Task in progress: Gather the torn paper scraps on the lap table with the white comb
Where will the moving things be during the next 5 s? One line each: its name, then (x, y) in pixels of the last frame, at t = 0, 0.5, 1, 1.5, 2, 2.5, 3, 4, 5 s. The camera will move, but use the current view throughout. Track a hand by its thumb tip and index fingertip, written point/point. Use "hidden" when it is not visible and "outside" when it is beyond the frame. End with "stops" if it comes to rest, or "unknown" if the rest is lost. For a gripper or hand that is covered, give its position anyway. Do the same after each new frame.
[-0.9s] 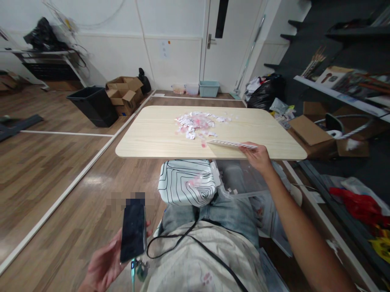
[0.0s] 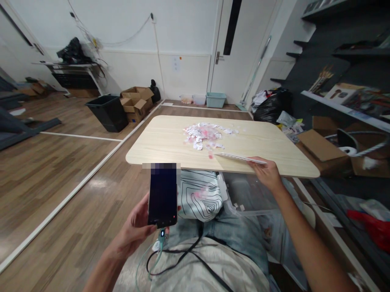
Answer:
black smartphone: (163, 195) (168, 198) (171, 203) (171, 206) (174, 210) (174, 212) (173, 212) (175, 212) (169, 215)
left hand: (157, 224)/(162, 188) (161, 227)/(168, 190) (163, 232)/(171, 194) (164, 224)/(171, 197) (172, 224)/(174, 199) (167, 227)/(174, 197) (163, 238)/(174, 200) (175, 214)/(174, 197) (168, 205)/(169, 204)

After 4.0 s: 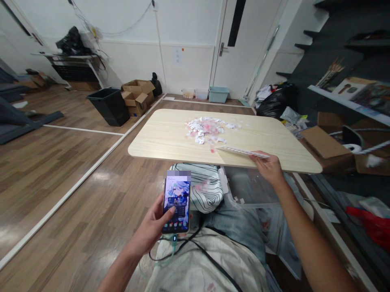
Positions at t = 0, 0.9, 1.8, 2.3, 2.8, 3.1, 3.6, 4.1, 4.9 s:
black smartphone: (177, 204) (171, 206) (160, 207) (157, 205) (155, 203) (155, 204) (157, 210) (160, 210) (173, 220)
white plastic comb: (244, 153) (242, 153) (243, 153) (243, 153) (243, 156) (245, 156) (249, 155) (244, 157) (255, 156)
left hand: (177, 205)/(176, 190) (170, 197)/(171, 196) (166, 195)/(164, 199) (149, 195)/(156, 188) (148, 193)/(154, 188) (149, 195)/(153, 189) (154, 195)/(157, 192) (159, 195)/(162, 192) (169, 205)/(165, 199)
right hand: (245, 154)/(248, 157) (246, 154)/(248, 157) (246, 154)/(247, 158) (247, 154)/(246, 159) (245, 155)/(246, 162) (249, 158)/(251, 166) (252, 156)/(267, 173) (248, 158)/(262, 177) (259, 159)/(260, 174)

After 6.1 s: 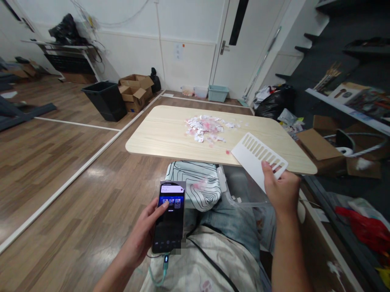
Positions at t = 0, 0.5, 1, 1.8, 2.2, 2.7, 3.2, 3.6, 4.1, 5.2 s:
black smartphone: (169, 217) (158, 236) (163, 266) (162, 251) (167, 231) (168, 220) (168, 219) (170, 224) (169, 229) (177, 238)
left hand: (169, 201)/(171, 197) (155, 220)/(157, 215) outside/(159, 241) (159, 255)/(160, 229) (167, 212)/(168, 211) (164, 194)/(168, 200) (161, 194)/(168, 194) (165, 196)/(170, 200) (182, 205)/(174, 209) (176, 233)/(176, 224)

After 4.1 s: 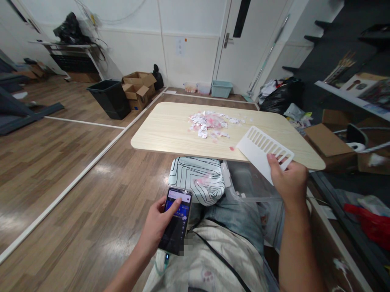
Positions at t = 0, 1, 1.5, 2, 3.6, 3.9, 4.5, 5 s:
black smartphone: (175, 221) (182, 231) (179, 235) (173, 234) (180, 227) (181, 228) (181, 230) (179, 230)
left hand: (187, 199)/(179, 203) (181, 226)/(181, 217) (165, 267)/(177, 217) (177, 217)/(176, 210) (184, 200)/(184, 204) (193, 205)/(188, 206) (194, 210)/(188, 209) (193, 204)/(185, 209)
right hand: (265, 153)/(269, 166) (264, 153)/(269, 166) (264, 153)/(269, 167) (264, 153)/(270, 166) (270, 159)/(272, 172) stops

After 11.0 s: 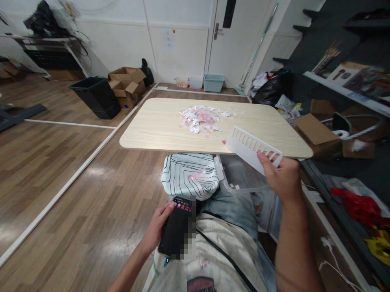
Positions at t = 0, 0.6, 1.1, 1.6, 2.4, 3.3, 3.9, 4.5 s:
black smartphone: (177, 227) (177, 227) (176, 227) (177, 228) (176, 228) (174, 221) (176, 217) (177, 225)
left hand: (174, 202)/(178, 206) (172, 205)/(178, 212) (174, 202)/(177, 210) (178, 202)/(181, 213) (171, 218)/(179, 210) (164, 207)/(174, 205) (171, 205)/(179, 202) (173, 238)/(182, 213)

